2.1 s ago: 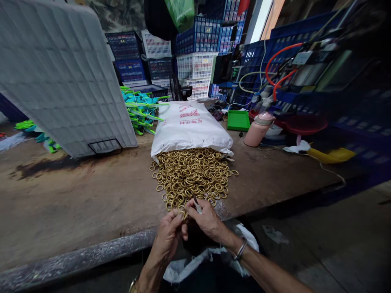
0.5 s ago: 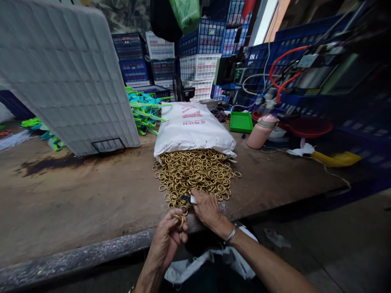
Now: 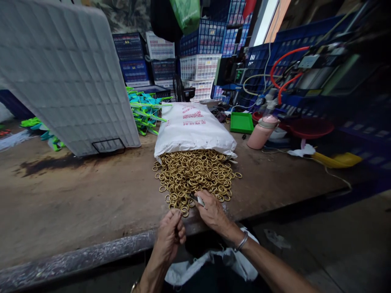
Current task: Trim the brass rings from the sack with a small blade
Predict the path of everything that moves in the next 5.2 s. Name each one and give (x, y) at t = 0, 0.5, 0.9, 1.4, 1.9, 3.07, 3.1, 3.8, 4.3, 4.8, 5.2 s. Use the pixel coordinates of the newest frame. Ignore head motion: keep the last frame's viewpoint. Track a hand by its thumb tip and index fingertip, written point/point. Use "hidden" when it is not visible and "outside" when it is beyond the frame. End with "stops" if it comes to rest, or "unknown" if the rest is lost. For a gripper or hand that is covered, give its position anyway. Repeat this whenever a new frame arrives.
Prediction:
small blade with white-wrapped handle: (197, 199) (202, 204) (201, 206) (197, 210) (201, 207) (179, 201) (180, 200) (196, 201) (199, 199) (194, 205) (196, 201)
handful of brass rings: (177, 228) hidden hidden hidden hidden (171, 241) (171, 240) hidden hidden hidden (185, 214)
left hand: (181, 210)/(180, 215) (190, 213)/(189, 206) (192, 222)/(195, 215) (190, 217)/(192, 220) (187, 214)/(189, 224) (172, 221)/(177, 224) (172, 220)/(176, 224) (186, 207)/(187, 210) (190, 203)/(189, 212) (188, 201)/(188, 207) (186, 210)/(186, 215)
right hand: (198, 201)/(194, 202) (193, 209)/(193, 215) (195, 219)/(192, 222) (189, 210)/(196, 219) (194, 208)/(194, 218) (189, 202)/(184, 200) (189, 201)/(184, 200) (188, 201)/(193, 216) (191, 201)/(193, 207) (198, 210)/(193, 212) (203, 206)/(197, 204)

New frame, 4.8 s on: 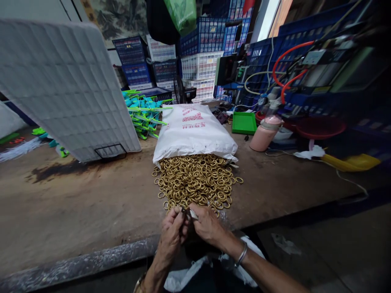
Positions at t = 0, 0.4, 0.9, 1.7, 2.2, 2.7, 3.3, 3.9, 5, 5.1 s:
small blade with white-wrapped handle: (191, 213) (194, 208) (160, 207) (160, 210) (163, 198) (190, 195) (205, 204) (205, 197) (197, 209) (197, 209)
handful of brass rings: hidden (180, 225) (141, 246) (129, 255) (140, 245) hidden hidden hidden hidden hidden
left hand: (183, 210)/(184, 215) (181, 220)/(181, 225) (142, 225)/(147, 228) (130, 235)/(137, 229) (142, 225)/(145, 233) (172, 206)/(174, 212) (192, 207)/(192, 214) (194, 209)/(197, 210) (193, 205)/(191, 213) (192, 206)/(191, 215)
right hand: (195, 218)/(191, 220) (201, 214)/(195, 211) (169, 209)/(163, 203) (168, 206)/(165, 204) (169, 202)/(164, 198) (181, 206)/(180, 202) (198, 205)/(196, 205) (197, 199)/(198, 204) (206, 216)/(199, 213) (206, 218)/(198, 212)

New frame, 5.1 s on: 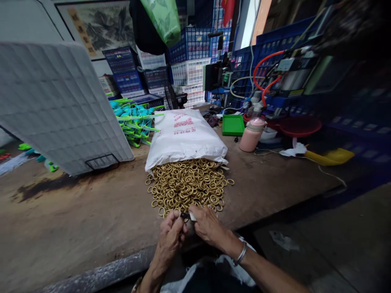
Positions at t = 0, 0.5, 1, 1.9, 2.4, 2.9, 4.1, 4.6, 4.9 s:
small blade with white-wrapped handle: (189, 216) (235, 180) (231, 180) (201, 225) (204, 226) (197, 240) (228, 207) (218, 203) (219, 201)
brass ring: (230, 181) (230, 181) (218, 196) (190, 230) (193, 236) (188, 239) hidden hidden hidden
left hand: (183, 214)/(183, 223) (184, 212)/(187, 222) (186, 214)/(188, 214) (192, 233)/(195, 241) (192, 237)/(193, 251) (191, 235)/(190, 245) (197, 258)/(196, 268) unknown
right hand: (199, 223)/(191, 218) (236, 182)/(234, 182) (234, 183)/(233, 181) (192, 223)/(196, 236) (196, 228)/(196, 237) (206, 246)/(197, 241) (231, 212)/(226, 210) (221, 206)/(220, 203) (225, 206)/(223, 202)

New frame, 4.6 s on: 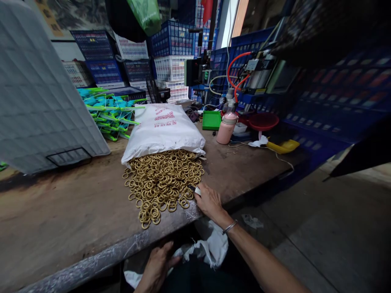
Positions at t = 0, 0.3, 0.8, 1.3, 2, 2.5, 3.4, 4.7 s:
small blade with white-wrapped handle: (195, 190) (196, 188) (186, 207) (179, 214) (181, 211) (173, 222) (190, 194) (175, 211)
right hand: (197, 193)/(197, 190) (202, 192)/(200, 189) (187, 210)/(182, 208) (172, 214)/(175, 224) (176, 212)/(175, 219) (183, 228)/(173, 223) (193, 195)/(190, 194) (165, 213)/(169, 218)

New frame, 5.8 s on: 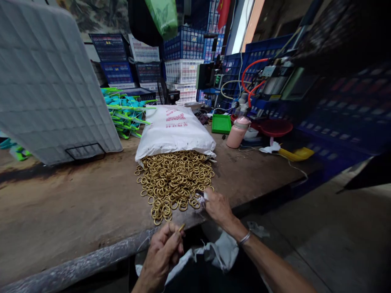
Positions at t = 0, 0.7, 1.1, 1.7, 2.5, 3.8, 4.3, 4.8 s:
small blade with white-wrapped handle: (203, 195) (211, 187) (193, 205) (181, 215) (182, 212) (182, 206) (181, 211) (180, 213)
small bunch of brass rings: (180, 231) (170, 240) (175, 224) (174, 222) (173, 220) (173, 222) stops
left hand: (180, 227)/(180, 234) (174, 220)/(176, 229) (175, 220)/(177, 218) (174, 223)/(176, 228) (174, 221)/(174, 230) (170, 225)/(175, 218) (172, 221)/(175, 226) (171, 221)/(172, 231)
right hand: (210, 200)/(204, 197) (212, 189)/(214, 189) (188, 204)/(190, 208) (173, 215)/(179, 223) (175, 212)/(180, 222) (174, 215)/(174, 220) (173, 212)/(176, 222) (173, 216)/(176, 224)

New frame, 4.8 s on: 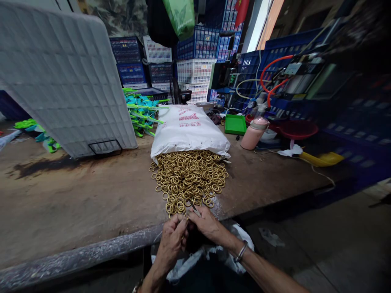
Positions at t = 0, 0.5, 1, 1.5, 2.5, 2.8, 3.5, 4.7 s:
small blade with white-wrapped handle: (195, 210) (198, 210) (190, 219) (199, 210) (191, 218) (198, 215) (192, 225) (204, 221)
small bunch of brass rings: (186, 218) (186, 219) (181, 219) (185, 218) (183, 221) (188, 220) (182, 227) (191, 234)
left hand: (188, 216)/(187, 227) (185, 216)/(186, 226) (184, 215)/(184, 221) (185, 219)/(184, 228) (189, 222)/(186, 232) (189, 219)/(187, 229) (189, 225)/(187, 235) (189, 233)/(189, 246)
right hand: (188, 213)/(191, 221) (191, 208)/(191, 217) (200, 227)/(189, 220) (206, 217)/(198, 212) (202, 225)/(191, 218) (206, 224)/(195, 218) (202, 229)/(193, 225) (192, 223)/(194, 236)

